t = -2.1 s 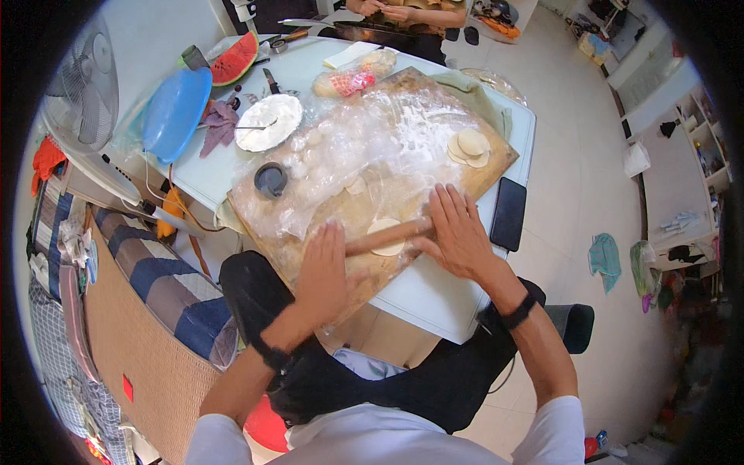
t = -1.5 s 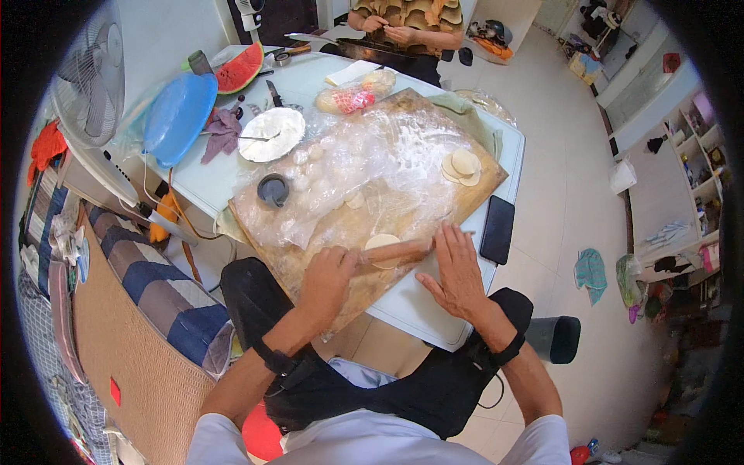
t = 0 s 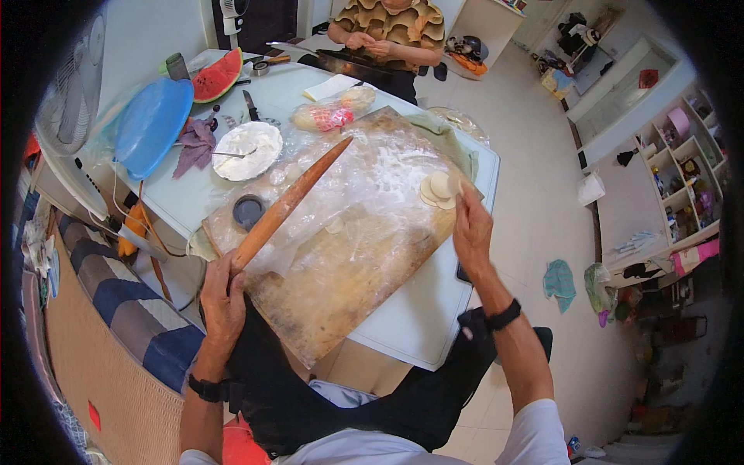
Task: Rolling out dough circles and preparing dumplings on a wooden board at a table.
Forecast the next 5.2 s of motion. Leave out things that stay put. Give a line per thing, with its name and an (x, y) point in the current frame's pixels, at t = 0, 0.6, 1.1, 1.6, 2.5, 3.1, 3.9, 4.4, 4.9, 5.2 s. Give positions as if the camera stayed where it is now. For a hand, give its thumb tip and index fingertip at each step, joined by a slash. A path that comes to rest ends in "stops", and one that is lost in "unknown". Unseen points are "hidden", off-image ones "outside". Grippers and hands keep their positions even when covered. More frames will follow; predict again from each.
wooden rolling pin: (285, 207) (290, 203) (287, 203) (286, 201) (280, 199) (319, 231) (362, 268) (367, 276) (370, 284) (370, 283)
left hand: (237, 275)/(232, 252) (240, 275)/(235, 251) (243, 273)/(237, 250) (243, 272)/(237, 249) (240, 272)/(234, 250) (257, 289)/(259, 262) (323, 290)/(325, 262) (335, 313)/(321, 267) (340, 327)/(324, 281) (342, 328)/(326, 281)
right hand: (451, 200)/(452, 193) (377, 244)/(374, 225) (327, 230)/(330, 221) (339, 224)/(336, 219) (373, 273)/(376, 265) (373, 286)/(375, 274) (393, 286)/(410, 245) (393, 299)/(415, 253) (399, 302)/(419, 257) (399, 301)/(419, 255)

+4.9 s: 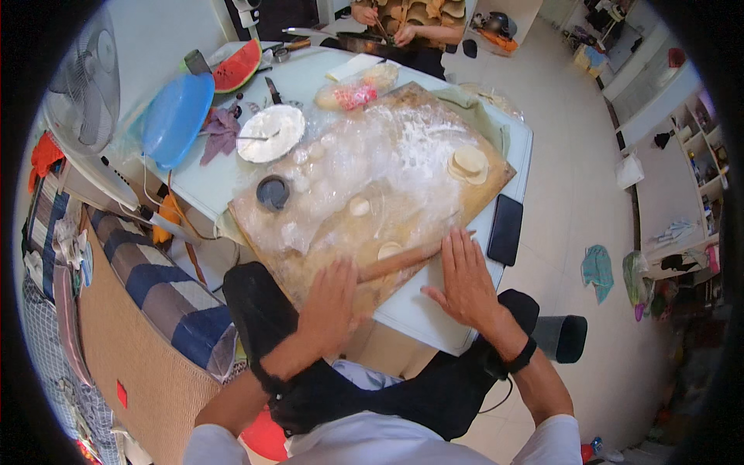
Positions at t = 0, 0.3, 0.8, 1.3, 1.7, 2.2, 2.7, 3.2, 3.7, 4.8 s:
wooden rolling pin: (396, 263) (396, 262) (390, 256) (386, 244) (388, 248) (399, 271) (392, 259) (386, 242) (391, 257) (358, 214)
round dough wrapper: (391, 253) (391, 253) (390, 257) (392, 257) (391, 258) (392, 256) (390, 254) (389, 256) (390, 256) (376, 272)
left hand: (365, 306)/(349, 259) (367, 307)/(351, 260) (363, 294)/(344, 246) (361, 271)/(338, 224) (362, 280)/(342, 228) (369, 306)/(352, 256) (367, 286)/(348, 238) (364, 263)/(338, 218) (363, 290)/(346, 240) (299, 273)/(300, 246)
right hand: (426, 283)/(447, 235) (426, 281)/(448, 234) (425, 273)/(445, 226) (421, 263)/(443, 215) (422, 271)/(444, 222) (429, 295)/(450, 245) (426, 282)/(448, 234) (419, 260)/(442, 212) (425, 282)/(445, 232) (369, 306)/(380, 259)

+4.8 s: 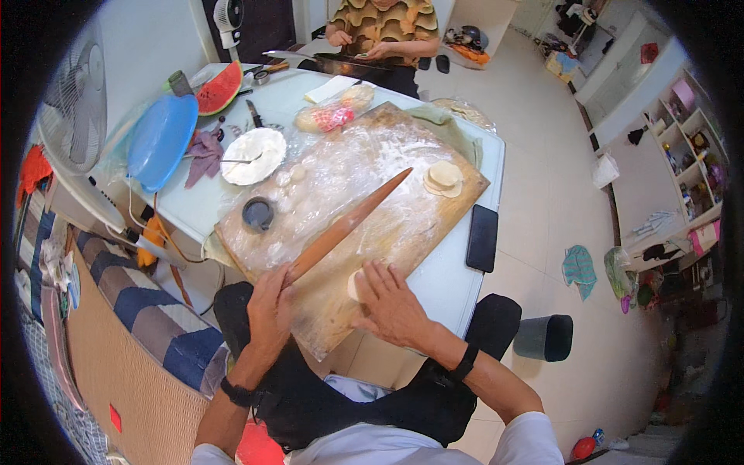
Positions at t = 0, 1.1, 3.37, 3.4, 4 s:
wooden rolling pin: (341, 231) (350, 260) (340, 274) stops
round dough wrapper: (360, 286) (444, 171) hidden hidden hidden
stack of dough wrappers: (443, 180) (440, 179) (385, 212) (381, 211) (385, 182)
clear plastic sheet: (312, 194) (312, 194) (314, 169) (312, 167) (300, 165)
left hand: (286, 291)/(286, 264) (301, 300)/(304, 277) (317, 173)/(316, 169) (314, 170)/(314, 166) (291, 161)/(294, 151)
right hand: (355, 320)/(363, 274) (451, 186)/(452, 170) (384, 229)/(387, 190) (380, 227)/(384, 188) (319, 181)/(329, 152)

